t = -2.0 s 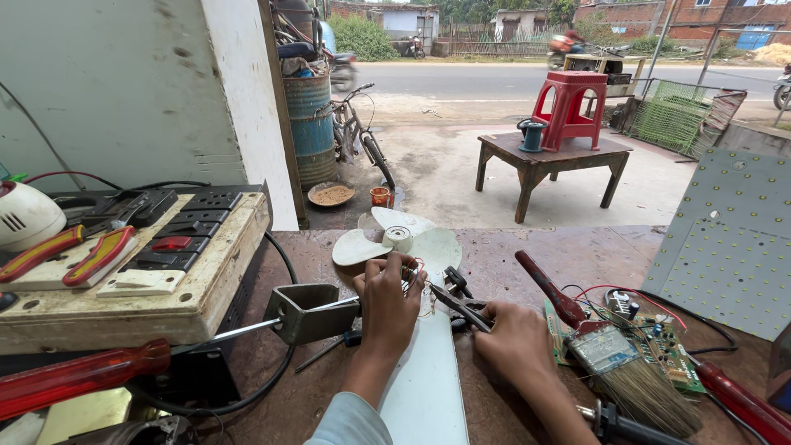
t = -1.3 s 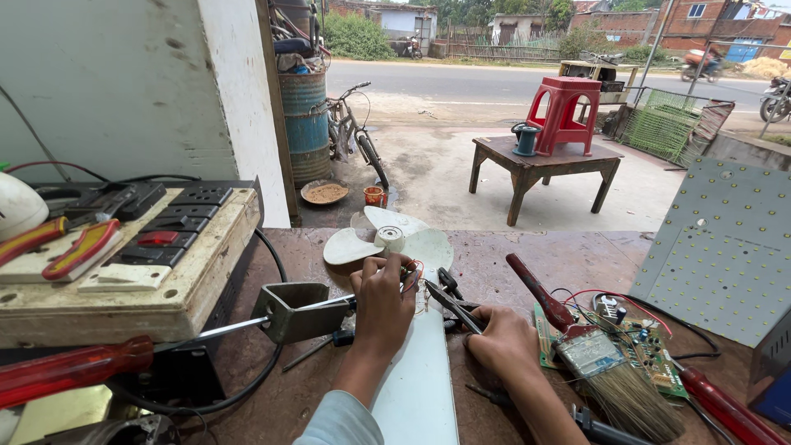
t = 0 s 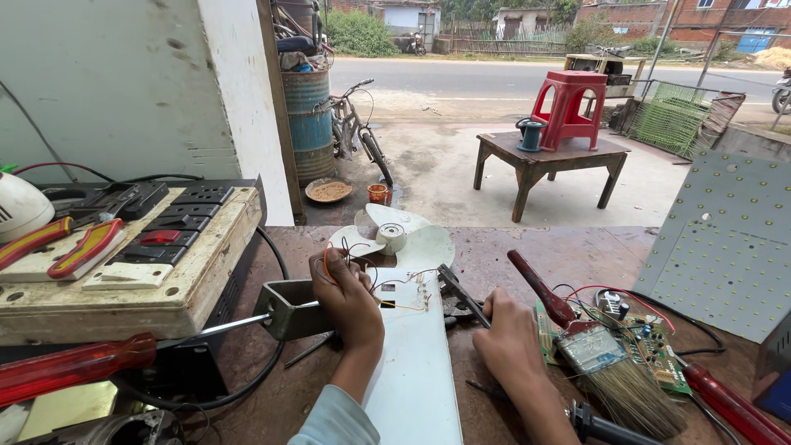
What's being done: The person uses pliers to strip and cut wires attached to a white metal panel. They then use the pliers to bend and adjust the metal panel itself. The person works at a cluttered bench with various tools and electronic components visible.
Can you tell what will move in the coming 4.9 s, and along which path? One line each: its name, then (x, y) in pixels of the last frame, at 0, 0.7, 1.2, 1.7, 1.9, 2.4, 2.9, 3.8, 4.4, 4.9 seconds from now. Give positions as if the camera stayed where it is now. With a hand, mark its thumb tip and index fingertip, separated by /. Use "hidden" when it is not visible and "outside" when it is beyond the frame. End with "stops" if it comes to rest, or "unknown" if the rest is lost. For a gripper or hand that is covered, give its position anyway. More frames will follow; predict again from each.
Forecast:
black cutting pliers: (467, 298) (463, 312) (458, 314) (454, 314) (456, 312) (454, 284) (444, 290) (473, 294) (510, 328) (510, 328)
bundle of thin colored wires: (346, 266) (343, 264) (343, 264) (348, 264) (356, 262) (398, 269) (380, 267) (386, 262) (450, 296) (455, 279)
left hand: (332, 250)/(349, 261) (328, 252)/(348, 262) (334, 251)/(351, 258) (343, 249)/(358, 256) (351, 247)/(365, 256) (396, 253)/(395, 254) (373, 252)/(377, 252) (395, 263)/(386, 250) (443, 291)/(445, 275) (467, 293)/(443, 249)
right hand: (495, 332)/(491, 315) (482, 344)/(474, 329) (483, 337)/(476, 334) (493, 329)/(487, 321) (482, 332)/(481, 326) (469, 319)/(452, 308) (467, 320)/(450, 299) (479, 322)/(497, 299) (438, 318)/(445, 275) (445, 303)/(436, 277)

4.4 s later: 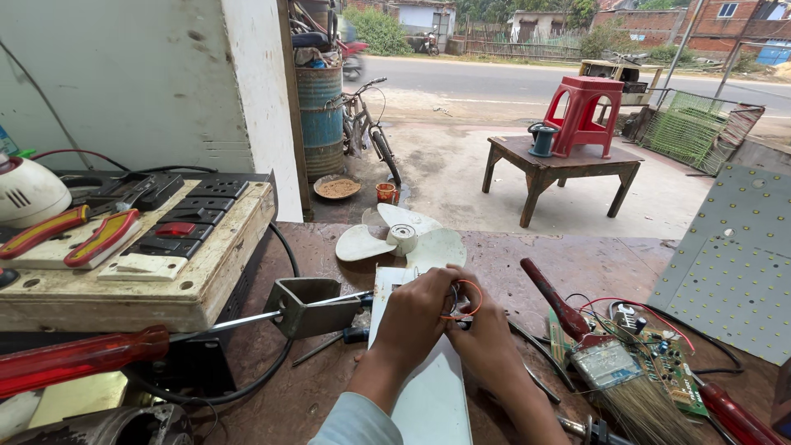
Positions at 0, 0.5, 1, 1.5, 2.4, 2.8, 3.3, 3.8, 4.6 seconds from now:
black cutting pliers: (520, 339) (520, 339) (520, 339) (520, 339) (520, 339) (497, 317) (469, 286) (486, 268) (492, 282)
bundle of thin colored wires: (460, 300) (466, 283) (480, 297) (525, 310) (619, 336) stops
left hand: (452, 294)/(455, 278) (477, 299)/(455, 252) (471, 315)/(463, 253) (467, 293)/(449, 248) (466, 290)/(453, 261) (462, 287)/(450, 257) (463, 286)/(455, 283) (464, 296)/(455, 298) (436, 275)/(429, 275)
right hand: (445, 321)/(454, 278) (453, 307)/(445, 280) (465, 290)/(455, 280) (506, 299)/(571, 243) (519, 292)/(538, 265) (500, 337)/(517, 321) (475, 285)/(464, 276) (492, 271)/(484, 249) (455, 298)/(462, 286)

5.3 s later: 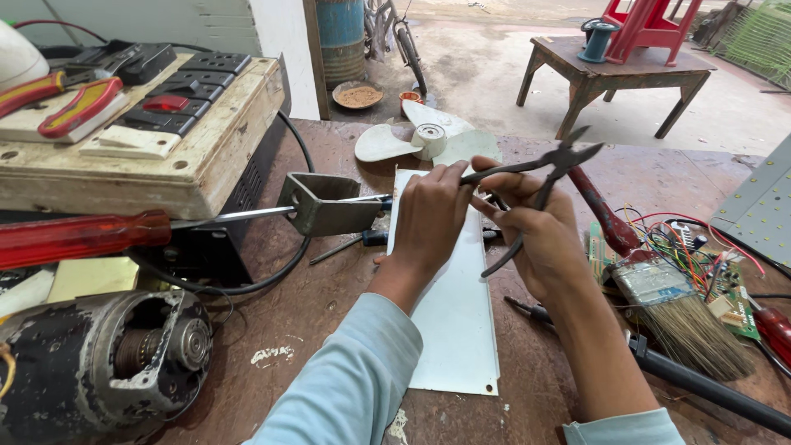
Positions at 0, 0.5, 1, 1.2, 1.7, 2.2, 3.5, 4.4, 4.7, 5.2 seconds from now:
black cutting pliers: (535, 182) (545, 184) (550, 192) (545, 186) (511, 168) (471, 183) (438, 190) (459, 177) (458, 177) (455, 184)
left hand: (474, 183)/(463, 164) (445, 156)/(437, 151) (448, 176)/(434, 166) (451, 174)/(442, 167) (445, 181)/(433, 168) (438, 203)/(429, 182) (421, 193)/(421, 190) (424, 187)/(423, 186) (425, 184)/(426, 184) (430, 198)/(432, 191)
right hand: (497, 218)/(485, 187) (514, 212)/(508, 186) (534, 210)/(541, 208) (532, 213)/(537, 203) (500, 221)/(489, 183) (475, 221)/(453, 192) (457, 234)/(428, 197) (477, 234)/(447, 192) stops

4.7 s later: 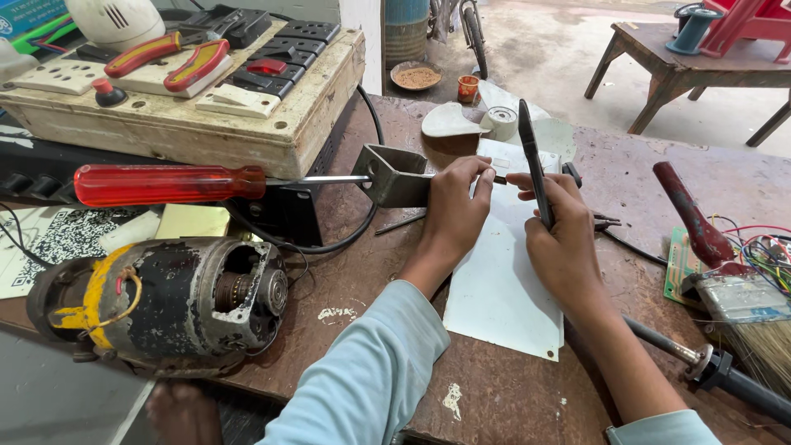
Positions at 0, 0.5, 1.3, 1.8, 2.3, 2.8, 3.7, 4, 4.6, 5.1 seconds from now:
black cutting pliers: (534, 163) (531, 172) (608, 155) (539, 187) (542, 188) (540, 187) (529, 171) (525, 172) (526, 170) (523, 196)
left hand: (489, 169)/(489, 170) (492, 184)/(495, 177) (511, 202)/(505, 175) (508, 199)/(498, 176) (494, 194)/(486, 161) (502, 198)/(504, 174) (444, 153)/(394, 124) (448, 154)/(398, 125) (452, 157)/(422, 126) (456, 158)/(437, 121)
right hand: (540, 225)/(511, 179) (540, 229)/(511, 182) (594, 219)/(587, 173) (565, 241)/(559, 210) (569, 240)/(573, 211) (562, 242)/(560, 226) (555, 225)/(532, 191) (553, 225)/(529, 191) (554, 225)/(532, 193) (529, 222)/(547, 193)

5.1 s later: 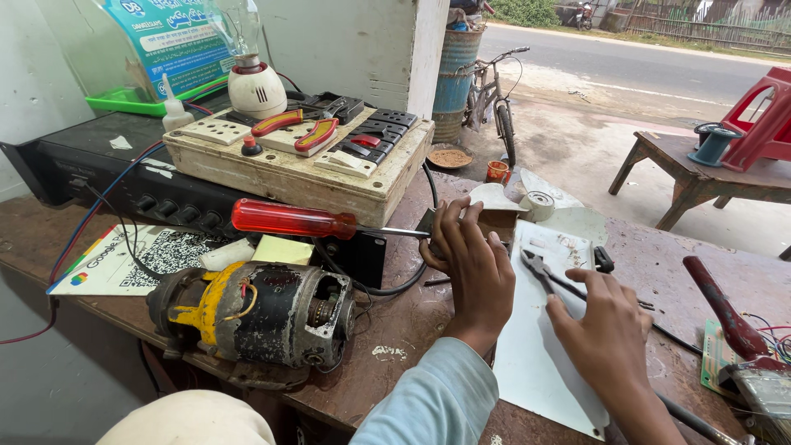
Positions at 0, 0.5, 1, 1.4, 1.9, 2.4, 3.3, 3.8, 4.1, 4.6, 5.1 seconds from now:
black cutting pliers: (552, 281) (551, 276) (551, 260) (606, 247) (641, 235) (575, 219) (603, 243) (586, 241) (586, 242) (591, 231) (612, 214)
white metal panel: (548, 320) (548, 320) (554, 324) (563, 320) (561, 320) (561, 320) (561, 320) (561, 320) (559, 318) (558, 310) (574, 309)
left hand: (494, 238)/(479, 204) (495, 238)/(489, 213) (526, 259)/(525, 235) (566, 280)/(567, 248) (581, 279)/(566, 284) (531, 239)/(530, 260) (539, 243)/(523, 245) (514, 274)/(495, 240) (514, 272)/(502, 255) (514, 250)/(505, 245) (547, 270)/(515, 230)
right hand: (557, 307)/(576, 281) (538, 285)/(551, 264) (551, 261)/(564, 232) (608, 225)/(635, 209) (642, 207)/(677, 216) (553, 244)/(551, 229) (591, 270)/(598, 247) (575, 274)/(563, 247) (575, 270)/(564, 243) (579, 262)/(566, 233) (580, 253)/(578, 213)

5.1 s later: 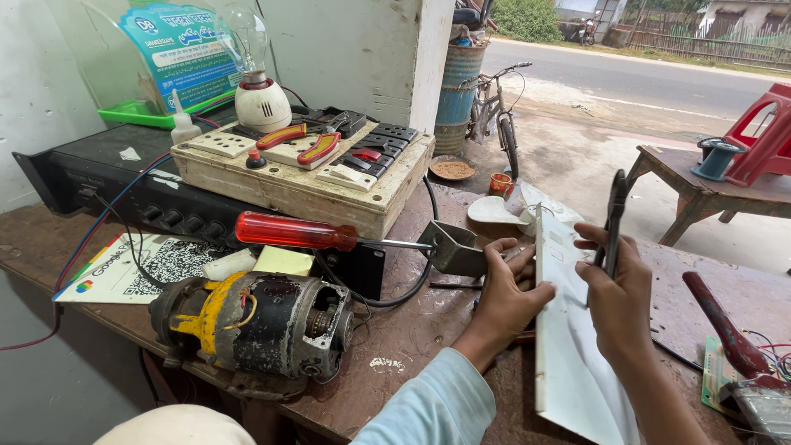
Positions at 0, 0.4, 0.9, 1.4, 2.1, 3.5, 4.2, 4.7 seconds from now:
black cutting pliers: (612, 229) (599, 233) (582, 234) (580, 233) (572, 228) (570, 233) (579, 234) (573, 228)
white metal panel: (575, 324) (557, 268) (582, 212) (567, 219) (563, 219) (565, 218) (578, 219) (583, 217)
left hand: (548, 284)/(516, 244) (514, 252)/(499, 219) (524, 217)/(504, 170) (517, 220)/(509, 178) (505, 241)/(517, 219) (520, 242)/(520, 224) (520, 241)/(531, 228) (532, 241)/(536, 223)
right hand: (581, 267)/(578, 228) (583, 260)/(567, 225) (589, 272)/(550, 234) (605, 259)/(564, 225) (591, 259)/(554, 223) (570, 276)/(536, 238) (581, 276)/(546, 241) (565, 271)/(553, 258)

